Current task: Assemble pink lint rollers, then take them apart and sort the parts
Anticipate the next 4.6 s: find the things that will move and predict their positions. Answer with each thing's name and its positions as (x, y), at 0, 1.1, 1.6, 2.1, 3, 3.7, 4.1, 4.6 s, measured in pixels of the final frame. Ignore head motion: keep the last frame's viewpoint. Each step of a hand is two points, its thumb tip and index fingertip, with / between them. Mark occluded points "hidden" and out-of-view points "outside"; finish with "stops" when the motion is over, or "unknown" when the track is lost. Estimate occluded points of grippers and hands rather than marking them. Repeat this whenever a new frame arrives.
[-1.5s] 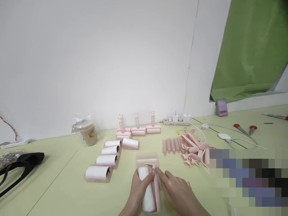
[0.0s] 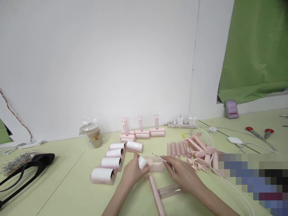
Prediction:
thin metal pry tool: (160, 158) (156, 140) (161, 149) (145, 141) (171, 199) (195, 143) hidden hidden
white lint roll: (142, 163) (144, 136) (155, 162) (135, 154) (132, 153) stops
clear pink roller cover: (155, 164) (155, 164) (156, 169) (139, 160) (132, 158) stops
pink roller frame: (156, 194) (156, 194) (156, 194) (156, 194) (153, 184) (155, 170) (190, 138) (195, 143)
translucent pink handle tube: (170, 191) (170, 191) (170, 191) (170, 191) hidden (187, 143) (212, 137) (202, 145)
pink handle cap with loop: hidden (186, 186) (186, 186) (186, 186) hidden hidden (218, 129) (199, 144)
left hand: (146, 164)/(143, 159) (149, 138)/(141, 128) (161, 176)/(158, 155) (135, 160)/(140, 149) (161, 181)/(154, 175) (160, 172)/(153, 162) (194, 139)/(189, 135) (193, 137)/(193, 140)
right hand: (166, 161)/(160, 158) (159, 142)/(154, 140) (162, 152)/(163, 152) (142, 143)/(142, 141) (165, 193)/(166, 185) (186, 145)/(178, 142) (207, 141)/(208, 134) (197, 144)/(196, 136)

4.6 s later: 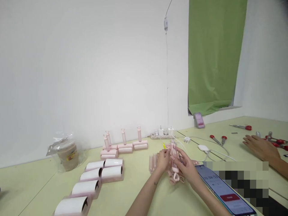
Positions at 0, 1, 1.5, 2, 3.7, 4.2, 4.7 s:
thin metal pry tool: hidden (139, 184) hidden hidden (140, 138) (141, 186) (145, 187)
translucent pink handle tube: (176, 156) (139, 196) (135, 201) (132, 205) hidden hidden hidden
pink handle cap with loop: (174, 155) (142, 192) hidden hidden hidden hidden hidden
white lint roll: (140, 146) (140, 146) (140, 146) (140, 146) (136, 147) (138, 202) (141, 202)
clear pink roller cover: (140, 148) (140, 148) (140, 148) (140, 148) (136, 149) (137, 203) (141, 204)
pink roller frame: (140, 143) (140, 143) (140, 143) (140, 143) (138, 142) (137, 191) (139, 192)
translucent pink handle tube: (140, 136) (140, 136) (140, 136) (140, 136) (143, 135) (138, 175) (140, 179)
pink handle cap with loop: (139, 128) (139, 128) (139, 128) (139, 128) (146, 128) (137, 162) (139, 167)
left hand: (170, 149)/(171, 151) (143, 198)/(142, 192) unknown
right hand: (172, 156)/(172, 147) (146, 191)/(142, 187) outside unknown

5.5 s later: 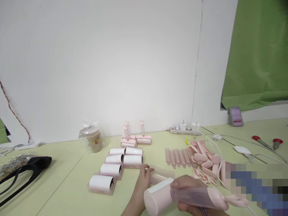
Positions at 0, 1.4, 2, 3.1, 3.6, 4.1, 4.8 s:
thin metal pry tool: hidden (162, 189) (163, 191) (167, 174) (171, 134) (178, 141) (187, 150)
white lint roll: (158, 189) (148, 203) (154, 208) (152, 184) (160, 153) (153, 146) (166, 172)
clear pink roller cover: (160, 176) (161, 172) (161, 172) (161, 172) (161, 172) (161, 172) (166, 179)
pink roller frame: (162, 199) (154, 207) (160, 214) (180, 209) stops
translucent pink handle tube: (190, 196) outside outside hidden hidden outside outside
pink handle cap with loop: (225, 201) hidden hidden hidden hidden hidden outside
left hand: (153, 182)/(153, 168) (160, 195)/(158, 185) (166, 196)/(160, 191) (158, 176)/(154, 174) (164, 152)/(160, 148) (156, 143)/(149, 138) (170, 179)/(169, 163)
right hand: (178, 204)/(170, 190) (178, 202)/(164, 190) (186, 211)/(167, 191) (179, 186)/(170, 179) (170, 139)/(169, 136) (156, 168)/(154, 156) (187, 145)/(183, 143)

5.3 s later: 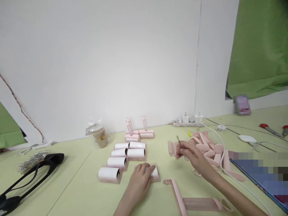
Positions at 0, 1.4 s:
thin metal pry tool: (181, 146) (183, 196)
white lint roll: (151, 172) (132, 160)
clear pink roller cover: (153, 178) (133, 166)
pink roller frame: (179, 197) (164, 184)
translucent pink handle tube: (199, 204) (172, 175)
pink handle cap with loop: (222, 205) (177, 154)
left hand: (148, 177)/(156, 168) (171, 166)/(170, 164)
right hand: (178, 148)/(178, 154) (173, 180)/(163, 180)

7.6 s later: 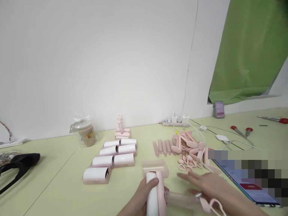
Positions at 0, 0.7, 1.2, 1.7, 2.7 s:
thin metal pry tool: hidden (164, 183) (161, 179) (159, 177) (162, 174)
white lint roll: (152, 194) (151, 186) (154, 188) (139, 181) (147, 170)
pink roller frame: (161, 193) (159, 195) (164, 192) (166, 198) (166, 198)
translucent pink handle tube: (182, 201) (169, 200) hidden hidden hidden
left hand: (159, 179)/(162, 181) (161, 183)/(159, 180) (165, 187)/(156, 186) (150, 176)/(140, 177) (152, 170)/(148, 167)
right hand: (191, 185)/(179, 177) (177, 190)/(163, 181) unknown

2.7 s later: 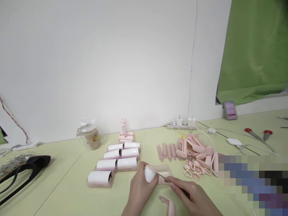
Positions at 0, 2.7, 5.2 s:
thin metal pry tool: (165, 178) (171, 158) hidden
white lint roll: (150, 174) (153, 151) (124, 174)
left hand: (154, 174)/(150, 170) (156, 159)/(154, 146) unknown
right hand: (172, 184)/(164, 186) (166, 160)/(171, 165) unknown

